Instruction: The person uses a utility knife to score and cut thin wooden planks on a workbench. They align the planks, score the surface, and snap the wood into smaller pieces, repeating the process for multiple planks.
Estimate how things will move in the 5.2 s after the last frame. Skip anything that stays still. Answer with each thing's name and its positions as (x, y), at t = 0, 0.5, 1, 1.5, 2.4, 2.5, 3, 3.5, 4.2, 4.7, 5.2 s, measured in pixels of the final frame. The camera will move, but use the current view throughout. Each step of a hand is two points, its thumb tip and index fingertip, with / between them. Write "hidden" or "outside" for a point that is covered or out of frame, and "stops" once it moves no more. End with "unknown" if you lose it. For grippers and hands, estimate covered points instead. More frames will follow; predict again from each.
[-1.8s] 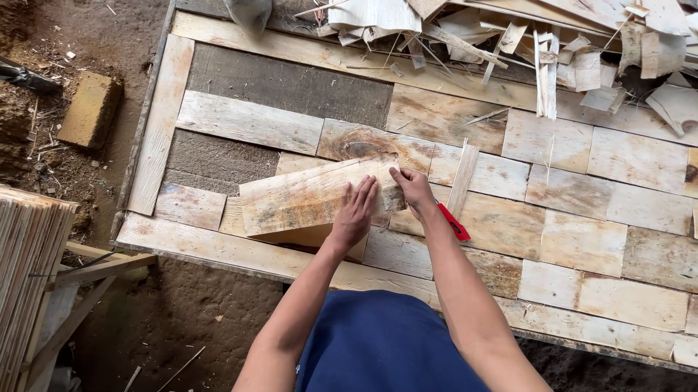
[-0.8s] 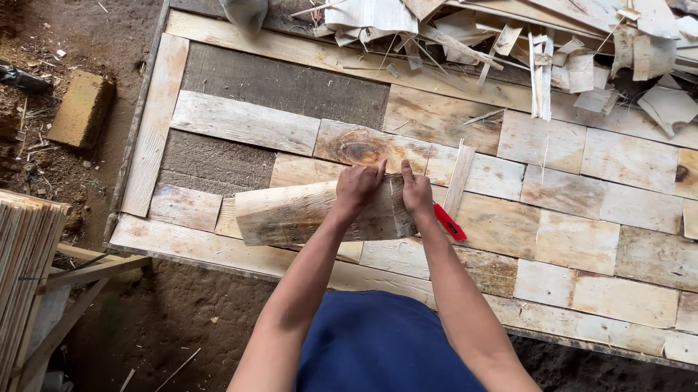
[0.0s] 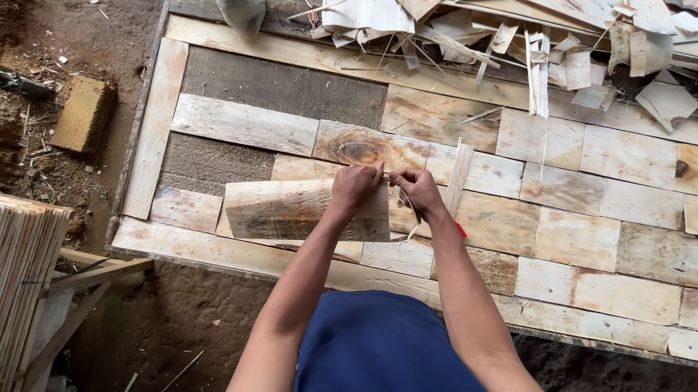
thin stained wooden plank: (308, 210) (317, 212) (303, 211) (292, 225) (284, 203) (284, 198) (286, 193) stops
red utility knife: (460, 231) (460, 231) (460, 231) (460, 231) (460, 231) (460, 231) (445, 138) (406, 105) (340, 153) (341, 158) (348, 154)
small wood offcut with dark bark edge: (411, 206) (413, 205) (411, 206) (401, 227) (487, 173) stops
left hand: (386, 168)/(373, 184) (389, 167)/(376, 183) (384, 166)/(372, 184) (380, 172)/(367, 191) (354, 154)/(346, 170) (355, 152)/(348, 168) (349, 143)/(343, 159) (352, 169)/(348, 153) (353, 191)/(346, 164) stops
right hand: (388, 171)/(389, 180) (392, 171)/(393, 184) (389, 178)/(389, 181) (379, 184)/(386, 188) (511, 168)/(525, 173) (463, 194)/(475, 191) (442, 226)/(450, 220) (410, 201)/(413, 205) (365, 204)/(373, 209) (364, 209)/(371, 214) (367, 212)/(374, 217)

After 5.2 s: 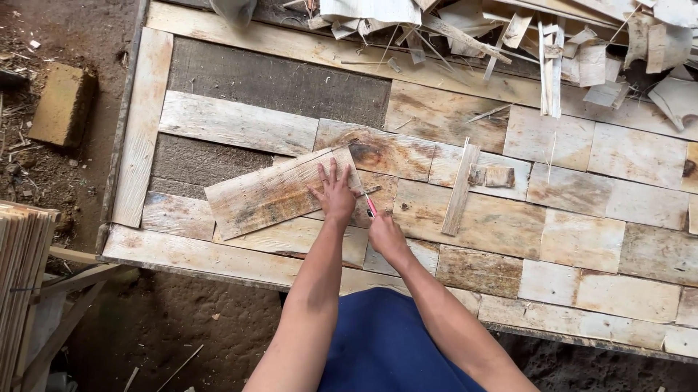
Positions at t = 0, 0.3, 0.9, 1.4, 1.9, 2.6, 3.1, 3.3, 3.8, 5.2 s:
thin stained wooden plank: (284, 194) (284, 193) (284, 194) (283, 193) (284, 192) (284, 191) (283, 222) (287, 232) stops
red utility knife: (371, 207) (372, 210) (371, 203) (371, 211) (389, 195) (397, 188) (398, 197) (394, 201) (363, 194) (361, 204)
left hand: (360, 194)/(348, 167) (359, 194)/(348, 167) (360, 195)/(349, 168) (359, 194)/(349, 167) (360, 197)/(348, 164) (349, 207)/(344, 151) (352, 239)/(351, 182) (351, 246)/(350, 192) (356, 221)/(345, 190) (355, 218)/(347, 187)
right hand: (372, 219)/(378, 224) (373, 223)/(378, 227) (371, 214)/(377, 220) (372, 223)/(377, 229) (380, 196)/(387, 209) (386, 198)/(386, 202) (390, 208)/(389, 214) (387, 202)/(387, 207) (360, 204)/(368, 206) (356, 213)/(368, 214)

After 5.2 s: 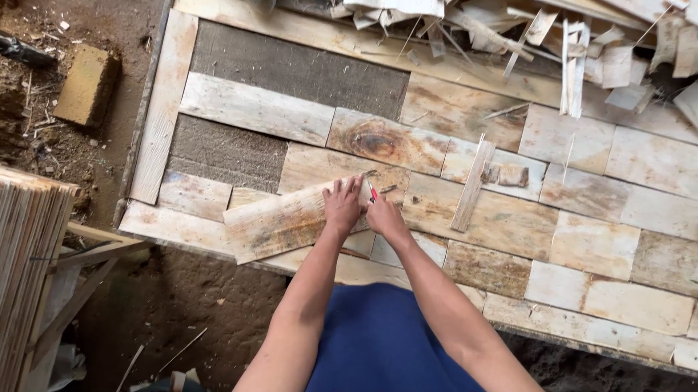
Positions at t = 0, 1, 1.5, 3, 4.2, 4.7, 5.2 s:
red utility knife: (373, 194) (370, 184) (370, 184) (374, 183) (408, 188) (440, 201) (440, 201)
small dark wood slivers: (388, 189) (388, 189) (388, 189) (388, 189) (388, 189) (390, 190) (395, 211)
left hand: (366, 207)/(360, 176) (363, 198)/(362, 178) (363, 198)/(362, 177) (364, 209)/(362, 180) (364, 209)/(360, 177) (376, 181)/(367, 169) (378, 176)/(376, 174)
right hand: (368, 202)/(379, 204) (364, 191)/(375, 195) (364, 192)/(375, 195) (370, 191)/(378, 199) (400, 191)/(405, 199) (392, 197)/(392, 186) (401, 219)/(398, 216)

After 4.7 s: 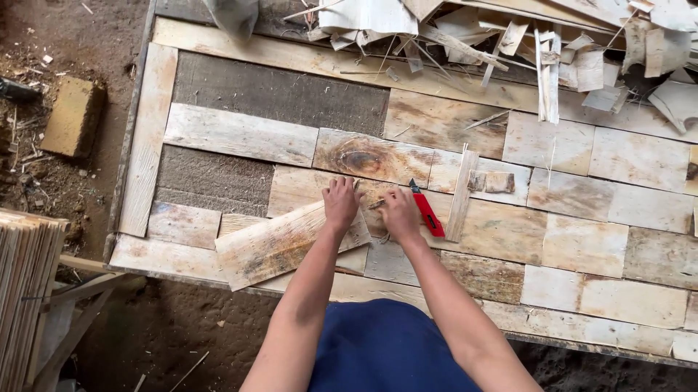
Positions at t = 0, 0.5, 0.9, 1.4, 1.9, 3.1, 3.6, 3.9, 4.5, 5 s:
thin stained wooden plank: (291, 242) (291, 242) (291, 242) (291, 242) (291, 242) (303, 228) (304, 187) (308, 144) (312, 100) (310, 93)
small dark wood slivers: (377, 204) (384, 224) (385, 219) (368, 226) (448, 95) stops
left hand: (363, 196)/(353, 184) (365, 189)/(363, 188) (362, 204)/(359, 203) (367, 236)/(370, 232) (303, 242)/(302, 235) (230, 233)/(215, 227) (228, 170)/(225, 164) (238, 133)/(231, 123) (252, 105)/(239, 86) (252, 103)/(239, 83)
right hand: (380, 210)/(380, 199) (390, 231)/(387, 229) (391, 240)/(387, 235) (373, 241)/(375, 231) (417, 182)/(420, 181) (381, 200)/(379, 200) (379, 194)/(392, 175) (376, 159)/(389, 143) (383, 112)/(386, 104) (378, 105)/(383, 99)

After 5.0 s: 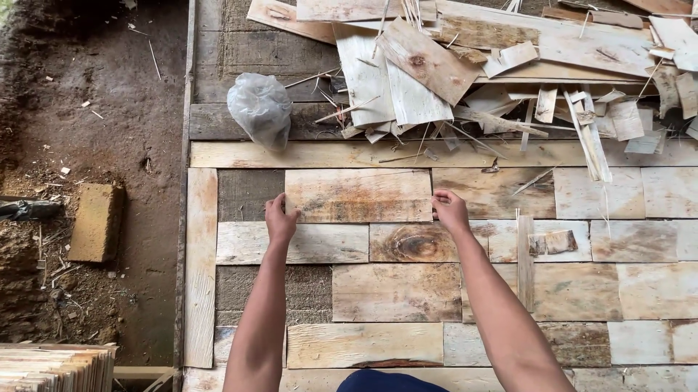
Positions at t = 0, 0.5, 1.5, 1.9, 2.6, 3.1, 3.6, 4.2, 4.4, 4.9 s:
thin stained wooden plank: (359, 196) (359, 196) (369, 238) (378, 302) (399, 344) (409, 315) (415, 304) stops
red utility knife: (497, 286) (497, 286) (497, 286) (497, 286) (497, 286) (497, 286) (497, 286) (497, 286) (497, 286) (487, 272)
left hand: (300, 213)/(284, 195) (299, 213)/(285, 194) (275, 232)/(276, 227) (295, 249)/(295, 241) (373, 286)/(357, 252) (400, 326)/(374, 298) (409, 314)/(388, 293) (409, 314)/(390, 295) (405, 309)/(389, 295) (422, 295)/(420, 260)
right hand: (433, 202)/(435, 193) (433, 202)/(436, 192) (461, 257)/(475, 237) (490, 299)/(480, 287) (418, 350)/(416, 342) (423, 318)/(422, 308) (438, 305)/(439, 291) (446, 303)/(443, 294) (454, 301)/(452, 295) (493, 295)/(499, 281)

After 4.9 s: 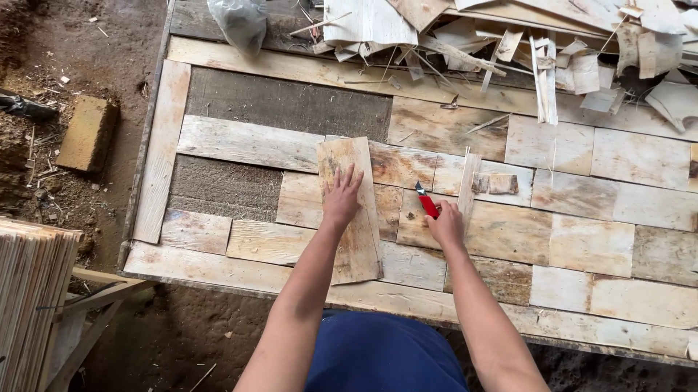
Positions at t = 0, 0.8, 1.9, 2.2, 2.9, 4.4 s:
red utility knife: (428, 204) (391, 201) (389, 213) (391, 215) (388, 195) (365, 157)
left hand: (359, 209)/(362, 175) (346, 185)/(322, 160) (338, 191)/(321, 181) (338, 200)/(319, 191) (357, 201)/(355, 167) (356, 204)/(356, 171)
right hand: (425, 219)/(434, 209) (383, 210)/(389, 207) (375, 217)/(382, 213) (378, 222)/(384, 219) (380, 192)/(383, 203) (357, 162)/(367, 169)

